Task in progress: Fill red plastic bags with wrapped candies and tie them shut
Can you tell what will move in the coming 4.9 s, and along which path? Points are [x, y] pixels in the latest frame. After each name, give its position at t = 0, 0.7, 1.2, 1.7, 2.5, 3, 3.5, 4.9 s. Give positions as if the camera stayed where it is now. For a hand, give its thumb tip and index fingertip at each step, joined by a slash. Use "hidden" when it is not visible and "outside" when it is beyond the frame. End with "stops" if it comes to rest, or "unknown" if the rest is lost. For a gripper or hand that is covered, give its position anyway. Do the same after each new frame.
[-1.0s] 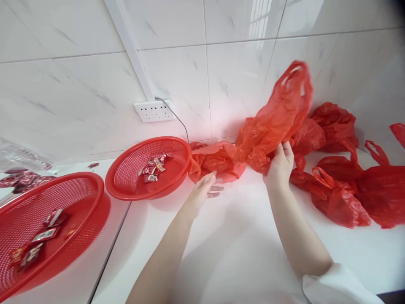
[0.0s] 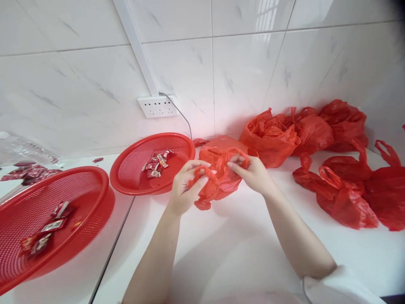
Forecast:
red plastic bag: [218, 177] [227, 221] [243, 202] [228, 212] [210, 222] [208, 218] [211, 221] [211, 221]
smaller red mesh basket: [153, 164] [153, 164] [153, 164] [153, 164] [153, 164] [153, 164] [157, 161] [178, 143]
left hand: [205, 177]/[210, 179] [221, 201]/[229, 203] unknown
right hand: [229, 165]/[229, 166] [227, 174]/[224, 177] [267, 157]/[267, 156] unknown

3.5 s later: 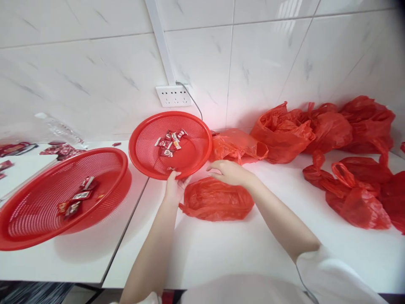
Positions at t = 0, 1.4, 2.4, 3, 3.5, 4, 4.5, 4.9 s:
smaller red mesh basket: [170, 146] [190, 129] [199, 129] [191, 126] [197, 127] [197, 129] stops
dark red candy packet with white ends: hidden [213, 167] [213, 194] stops
small red wrapped candy: hidden hidden [210, 170] [218, 172] [232, 197] stops
red and white candy packet: hidden [205, 149] [205, 149] [205, 149] [209, 152] [214, 156] [218, 162] [225, 161]
left hand: [181, 172]/[180, 168] [196, 182]/[198, 175] [198, 184]/[199, 174] [195, 181]/[198, 175] stops
right hand: [211, 174]/[207, 173] [215, 165]/[212, 161] [206, 176]/[202, 167] [210, 179]/[209, 176] [212, 169]/[211, 165] [218, 151]/[211, 159] [215, 158]/[216, 164] [228, 143]/[223, 164]

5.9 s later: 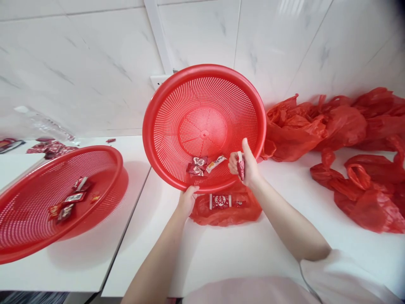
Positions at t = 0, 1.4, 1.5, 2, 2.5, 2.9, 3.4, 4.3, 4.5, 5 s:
smaller red mesh basket: [204, 129] [201, 130] [199, 130] [219, 125] [203, 125] [204, 127] [230, 134] [214, 133] [215, 133] [203, 130]
red and white candy packet: [240, 166] [235, 196] stops
dark red candy packet: [196, 171] [196, 171] [196, 171] [203, 174] [219, 172] [243, 215] stops
dark red candy packet: [200, 161] [200, 161] [200, 161] [200, 161] [200, 161] [200, 161] [210, 176] [227, 206] stops
long white and orange candy packet: [216, 164] [216, 164] [216, 164] [216, 164] [215, 168] [214, 171] [216, 175] [218, 181] [213, 182] [216, 187]
left hand: [200, 186]/[201, 177] [198, 185]/[200, 178] [198, 185]/[200, 177] [206, 191]/[205, 179] [201, 186]/[201, 174] [202, 186]/[204, 176] [209, 193]/[211, 184] [202, 188]/[204, 180] [203, 188]/[205, 179] [198, 185]/[201, 181]
right hand: [243, 139]/[238, 164] [223, 192]/[233, 195] unknown

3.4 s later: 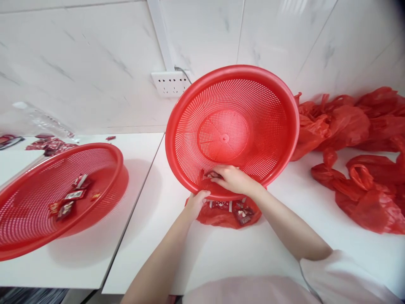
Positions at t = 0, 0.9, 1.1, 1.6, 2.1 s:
smaller red mesh basket: [232, 133] [216, 131] [217, 131] [205, 128] [193, 125]
dark red candy packet: [212, 175] [228, 205] stops
long white and orange candy packet: [217, 174] [219, 180] [214, 181] [217, 186] [237, 199]
left hand: [210, 191]/[212, 183] [203, 187]/[206, 178] [204, 187]/[206, 177] [199, 184]/[202, 179] [189, 179]/[197, 176]
right hand: [212, 179]/[209, 176] [227, 182]/[218, 174] [222, 182]/[221, 180] [226, 189]/[227, 183] [243, 162]/[250, 171]

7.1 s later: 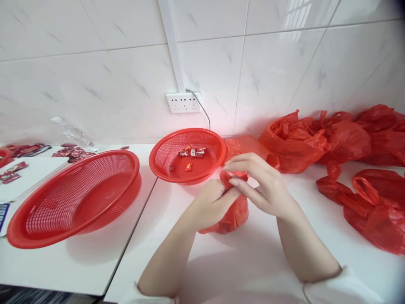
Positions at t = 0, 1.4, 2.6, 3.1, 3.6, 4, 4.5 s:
red plastic bag: [228, 209] [223, 191] [225, 193] [228, 199] [239, 190] [236, 178] [235, 202]
left hand: [242, 183]/[244, 195] [210, 179]/[223, 181] [219, 176]/[223, 173] [226, 184]/[235, 178] [197, 163]/[209, 184] [184, 153]/[181, 177] [214, 177]/[214, 187]
right hand: [236, 181]/[226, 174] [231, 164]/[221, 155] [244, 175]/[239, 171] [244, 155]/[243, 157] [268, 141]/[268, 138] [295, 140]/[294, 129] [244, 177]/[239, 168]

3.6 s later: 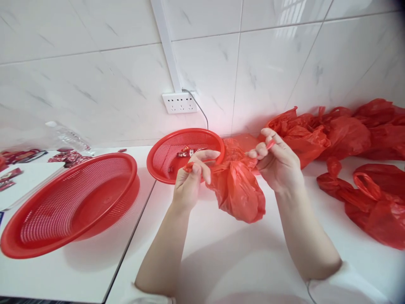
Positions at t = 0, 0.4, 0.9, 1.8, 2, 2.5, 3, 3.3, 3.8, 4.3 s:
red plastic bag: [239, 191] [233, 180] [232, 204] outside outside [392, 227] stops
red plastic bag: hidden hidden hidden hidden hidden [246, 150] [248, 146] [237, 142] [228, 167] [224, 163]
left hand: [194, 163]/[208, 185] [181, 153]/[179, 178] [214, 178]/[214, 188] [203, 164]/[205, 168] [204, 165]/[206, 168] [212, 170]/[213, 178] [214, 172]/[214, 180] [224, 171]/[217, 152] [228, 181]/[228, 166] [196, 157]/[198, 161]
right hand: [269, 138]/[268, 136] [297, 137]/[294, 125] [244, 176]/[238, 167] outside outside [254, 164]/[249, 156] [261, 144]/[256, 150] [261, 148]/[256, 155] [240, 160]/[238, 172] [268, 164]/[264, 160]

